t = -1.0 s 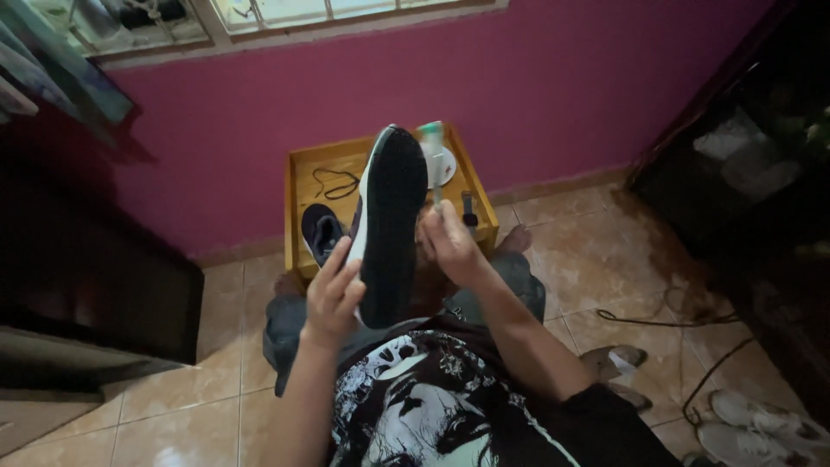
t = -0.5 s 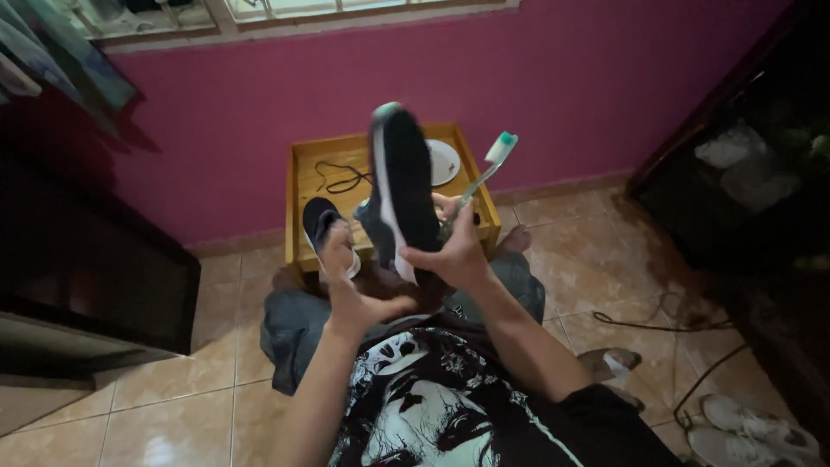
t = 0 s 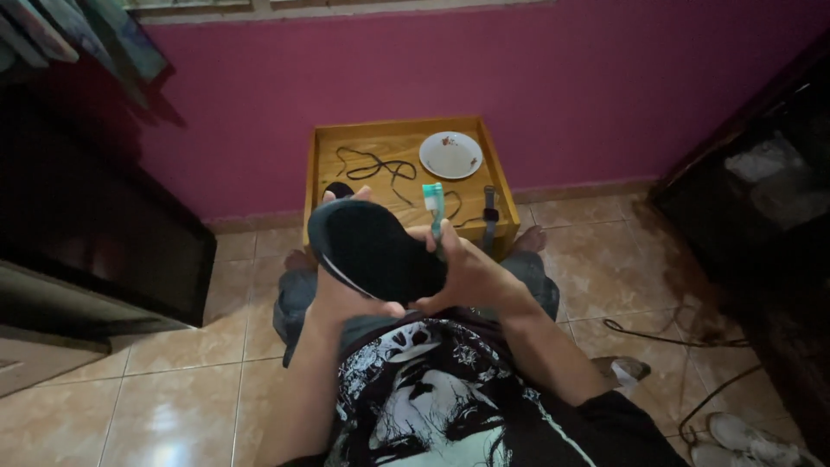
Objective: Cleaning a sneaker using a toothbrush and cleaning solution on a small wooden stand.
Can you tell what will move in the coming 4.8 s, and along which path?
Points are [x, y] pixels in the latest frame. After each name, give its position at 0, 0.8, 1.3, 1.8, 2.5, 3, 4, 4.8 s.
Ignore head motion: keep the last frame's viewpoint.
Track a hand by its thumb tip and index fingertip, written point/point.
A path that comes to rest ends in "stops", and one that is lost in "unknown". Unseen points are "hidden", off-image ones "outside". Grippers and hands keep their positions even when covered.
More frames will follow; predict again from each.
navy sneaker with white midsole: [376, 253] [380, 263] [392, 271] [374, 238] [360, 243] [371, 227] [380, 252] [371, 258]
teal toothbrush: [437, 227] [408, 263] [423, 212] [395, 192] [409, 193] [453, 187] [414, 192] [420, 208]
left hand: [411, 313]/[333, 198] [395, 311]/[333, 188] [403, 319]/[371, 195] [387, 260]/[318, 167] [400, 246]/[314, 173] [337, 217]/[286, 184] [338, 223]/[365, 203] [328, 215]/[369, 209]
right hand: [412, 310]/[430, 248] [433, 261]/[439, 268] [450, 228]/[452, 242] [425, 206]/[428, 219] [424, 205]/[434, 221] [423, 256]/[446, 229] [445, 214]/[439, 194] [451, 214]/[440, 215]

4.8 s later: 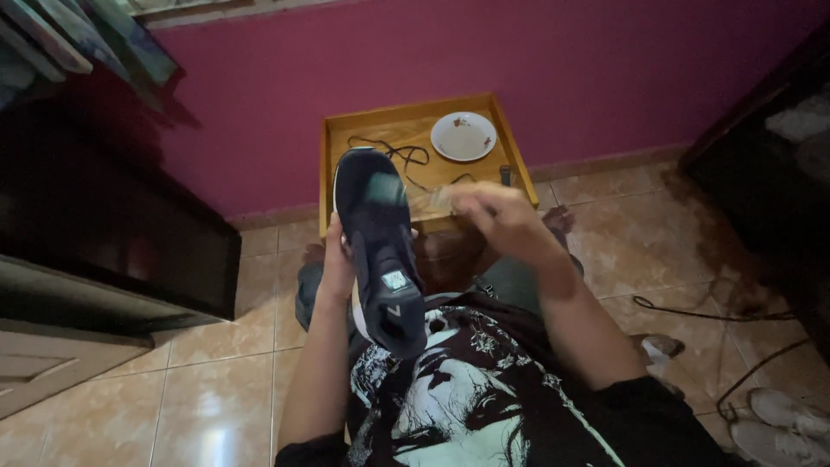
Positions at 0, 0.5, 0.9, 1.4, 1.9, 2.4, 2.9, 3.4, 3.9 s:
navy sneaker with white midsole: [380, 249] [375, 244] [376, 243] [378, 239] [377, 218] [377, 206] [384, 201] [369, 210] [379, 216]
teal toothbrush: [425, 197] [415, 209] [470, 180] [419, 180] [407, 159] [405, 172] [422, 116] [433, 109] [424, 144]
left hand: [334, 209]/[376, 200] [333, 200]/[360, 190] [338, 205]/[368, 186] [337, 202]/[366, 193] [346, 167]/[369, 159] [332, 174]/[362, 161] [340, 156]/[358, 155] [306, 156]/[374, 160] [332, 154]/[397, 172]
right hand: [458, 201]/[447, 203] [443, 213]/[435, 213] [464, 190]/[462, 200] [433, 198]/[435, 180] [427, 178]/[429, 170] [436, 168]/[436, 168] [459, 122]/[460, 118] [473, 126]/[459, 111] [463, 158]/[467, 140]

